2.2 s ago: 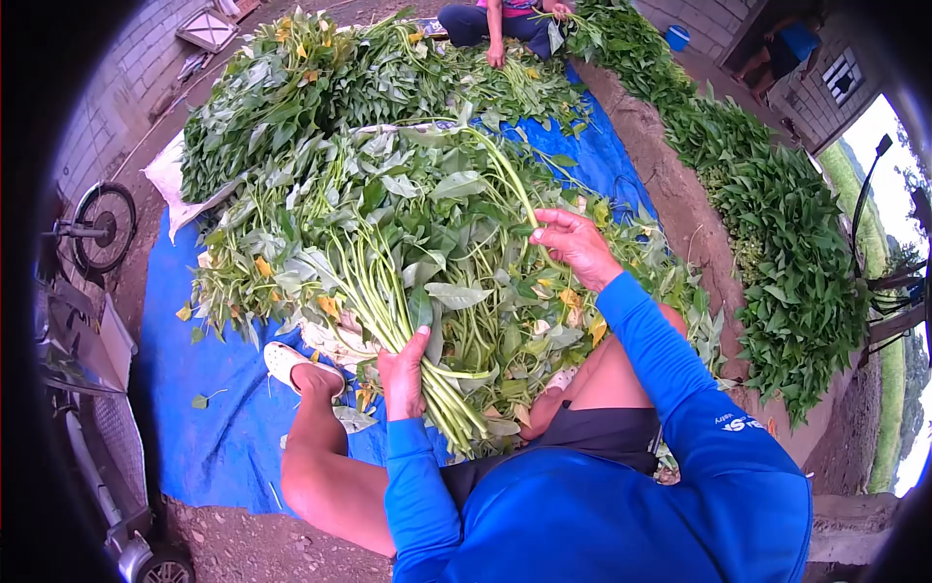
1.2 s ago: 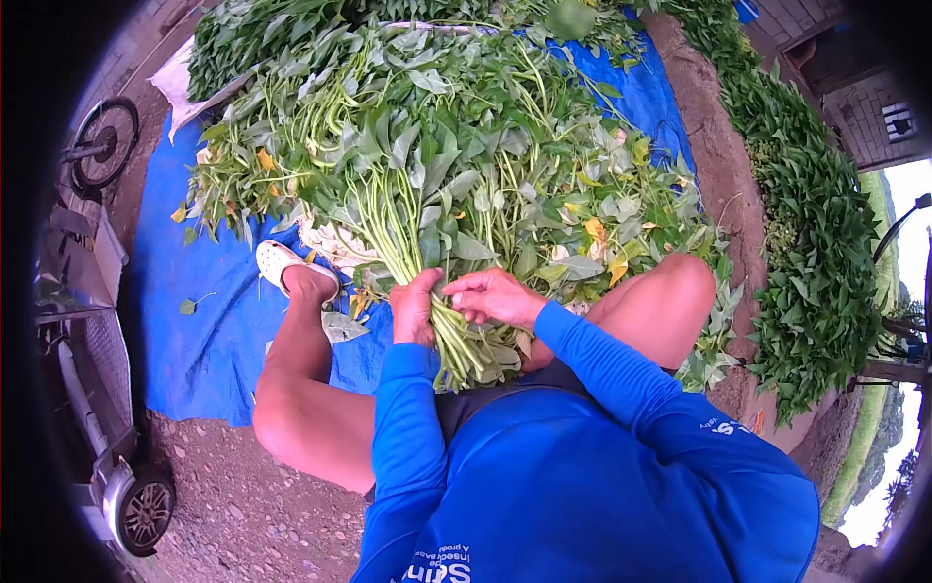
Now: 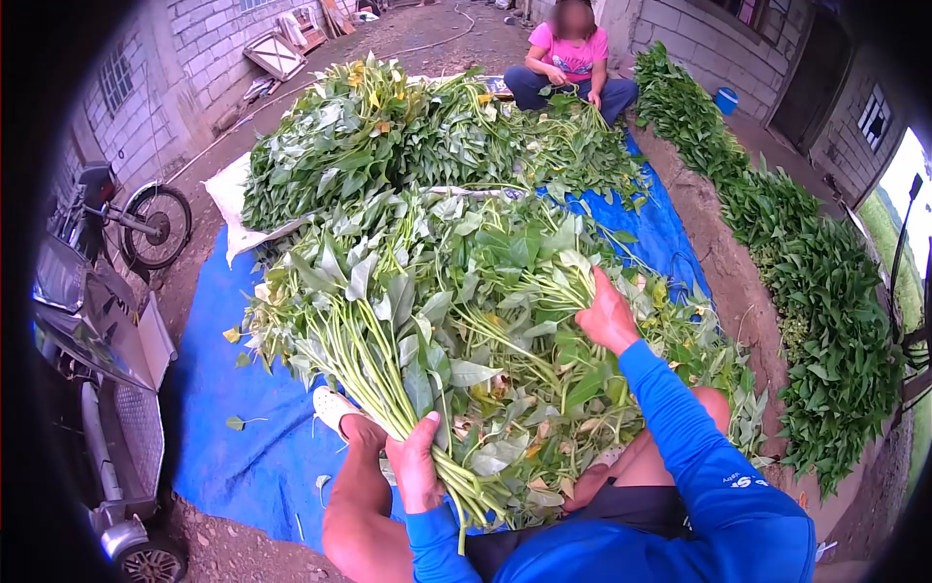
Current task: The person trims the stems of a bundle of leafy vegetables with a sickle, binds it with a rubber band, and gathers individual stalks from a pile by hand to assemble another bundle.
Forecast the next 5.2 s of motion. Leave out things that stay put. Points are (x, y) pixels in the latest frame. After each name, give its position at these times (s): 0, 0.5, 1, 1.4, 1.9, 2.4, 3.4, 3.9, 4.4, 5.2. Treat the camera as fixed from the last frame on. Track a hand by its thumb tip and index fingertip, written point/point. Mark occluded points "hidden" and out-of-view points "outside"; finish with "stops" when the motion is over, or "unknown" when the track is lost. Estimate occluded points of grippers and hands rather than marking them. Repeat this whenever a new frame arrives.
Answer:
bundle of leafy green stalks: (382, 386) (372, 397) (423, 381) (446, 382) (462, 386) (467, 396) (451, 387) (460, 388) (465, 390) (469, 392)
loose handful of leafy stalks: (561, 284) (535, 319) (535, 319) (535, 319) (535, 319) (535, 319) hidden hidden hidden hidden
single leafy green stalk: hidden hidden (557, 296) (558, 284) (589, 243) (493, 390) hidden hidden hidden hidden
single leafy green stalk: hidden hidden hidden hidden hidden hidden (538, 288) (556, 250) (566, 243) (484, 380)
left hand: (432, 417)/(416, 395) (412, 417)/(403, 402) (464, 412)/(453, 395) (483, 411)/(475, 402) (497, 411)/(490, 405) (497, 410)/(499, 408) (492, 418)/(481, 405) (494, 416)/(485, 404) (499, 419)/(492, 408) (502, 413)/(504, 406)
right hand: (582, 311)/(598, 265) (547, 355)/(548, 344) (575, 324)/(575, 323) (567, 311)/(571, 309) (615, 304)/(616, 295) (521, 438)/(521, 427) (542, 328)/(550, 328) (567, 291)/(570, 273) (601, 285)/(593, 270) (518, 426)/(509, 405)

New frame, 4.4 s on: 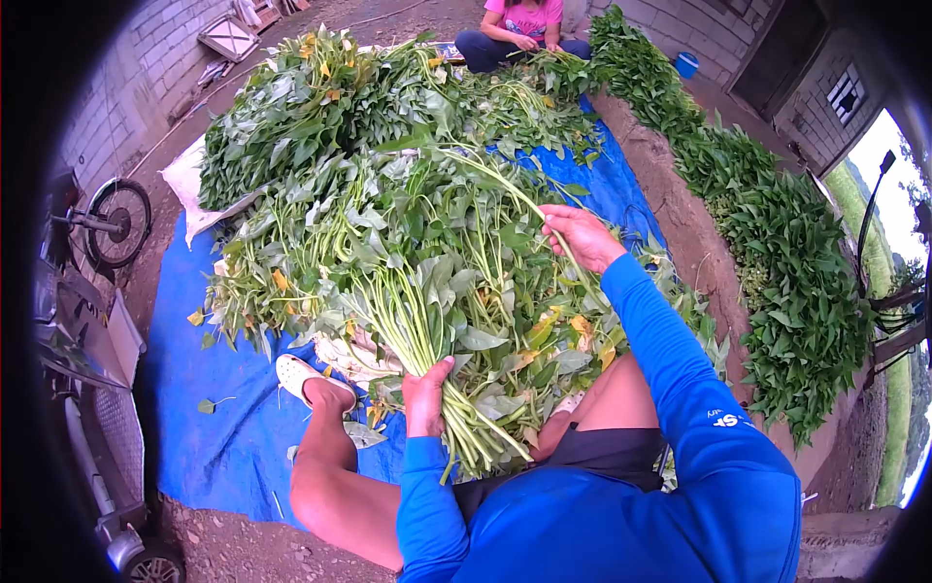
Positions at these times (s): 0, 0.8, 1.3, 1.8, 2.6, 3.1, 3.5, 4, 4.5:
bundle of leafy green stalks: (415, 335) (420, 339) (423, 341) (366, 332) (344, 339) (363, 334) (385, 327) (391, 334) (392, 335)
single leafy green stalk: (507, 185) (433, 324) hidden hidden hidden hidden hidden hidden hidden
single leafy green stalk: hidden hidden hidden hidden hidden (488, 267) (529, 237) (560, 210) (469, 147)
left hand: (450, 362)/(444, 353) (454, 357)/(456, 351) (461, 364)/(456, 356) (410, 345)/(408, 344) (386, 353)/(381, 349) (403, 353)/(398, 350) (418, 347)/(414, 347) (426, 356)/(421, 352) (432, 351)/(428, 347)
right hand: (544, 224)/(536, 211) (470, 369)/(460, 348) (461, 335)/(455, 322) (492, 388)/(499, 386) (536, 461)/(536, 455) (505, 310)/(510, 313) (566, 258)/(556, 256) (583, 272)/(572, 258) (512, 228)/(505, 209)

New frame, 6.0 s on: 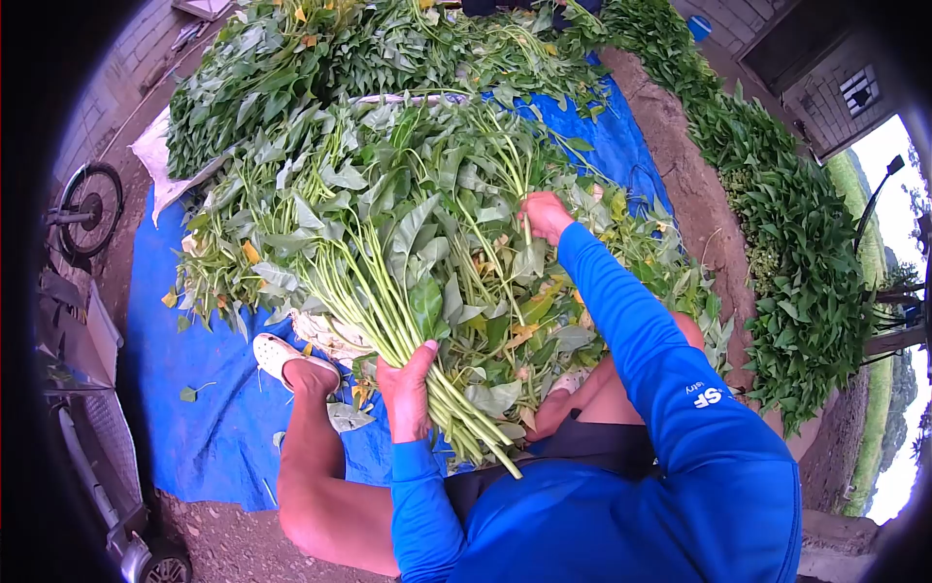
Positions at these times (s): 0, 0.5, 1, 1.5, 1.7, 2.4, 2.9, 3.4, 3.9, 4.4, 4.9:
bundle of leafy green stalks: (386, 313) (390, 320) (396, 327) (401, 343) (391, 344) (378, 325) (379, 328) (377, 328) (387, 332) (399, 335) (403, 334)
single leafy green stalk: (515, 172) (583, 160) (488, 176) (410, 331) hidden hidden hidden hidden hidden hidden hidden
single leafy green stalk: hidden hidden hidden hidden hidden (493, 210) (556, 177) (528, 177) (411, 292) (426, 328) (426, 338)
left hand: (432, 347)/(415, 330) (437, 353)/(420, 335) (443, 349)/(427, 333) (440, 358)/(427, 348) (434, 365)/(423, 358) (424, 353)/(410, 339) (427, 359)/(414, 348) (427, 362)/(415, 348) (436, 353)/(426, 340) (440, 354)/(443, 346) (440, 350)/(424, 346)
right hand: (520, 205)/(517, 208) (600, 194)/(591, 185) (529, 250)/(527, 222) (459, 376)/(450, 364) (471, 357)/(459, 354) (530, 243)/(533, 215) (609, 235)/(598, 227) (586, 222)/(564, 234) (483, 363)/(481, 351) (481, 374)/(461, 349) (467, 383)/(461, 365)

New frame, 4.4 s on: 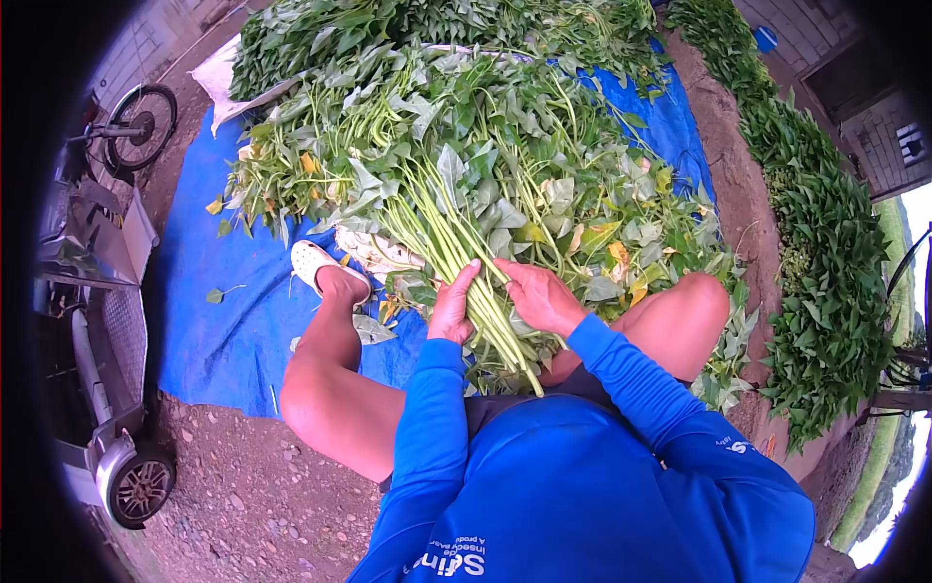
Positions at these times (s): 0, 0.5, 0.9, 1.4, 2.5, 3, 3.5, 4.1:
bundle of leafy green stalks: (441, 240) (445, 240) (445, 239) (440, 236) (438, 227) (441, 218) (440, 216) (356, 224)
large green leaf with thin stem: hidden hidden hidden (455, 181) (469, 168) (550, 147) (569, 149) (705, 157)
left hand: (477, 264)/(480, 260) (478, 259)/(462, 258) (480, 265)/(473, 256) (468, 262)/(469, 260) (480, 257)/(460, 239) (485, 251)/(466, 233) (486, 253)/(471, 234) (394, 237)/(377, 228)
right hand: (513, 286)/(498, 259) (498, 293)/(495, 278) (494, 279)/(491, 267) (484, 205)/(484, 209) (491, 210)/(491, 209) (534, 215)/(525, 209) (536, 224)/(523, 222) (666, 203)/(672, 193)

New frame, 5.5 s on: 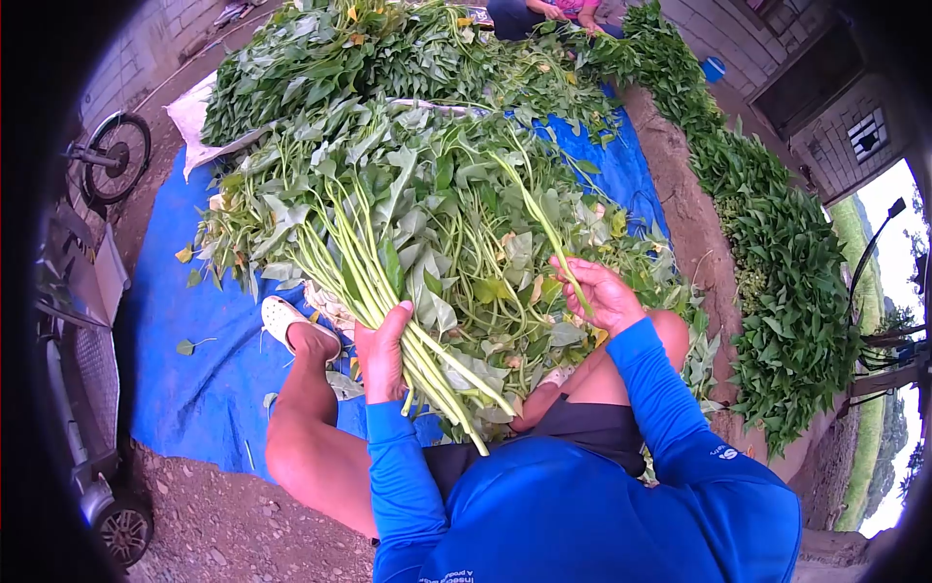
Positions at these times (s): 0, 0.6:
bundle of leafy green stalks: (364, 280) (398, 292)
single leafy green stalk: (536, 211) (452, 301)
left hand: (406, 307)/(391, 292) (440, 311)/(425, 296)
right hand: (571, 264)/(554, 260) (494, 340)/(482, 312)

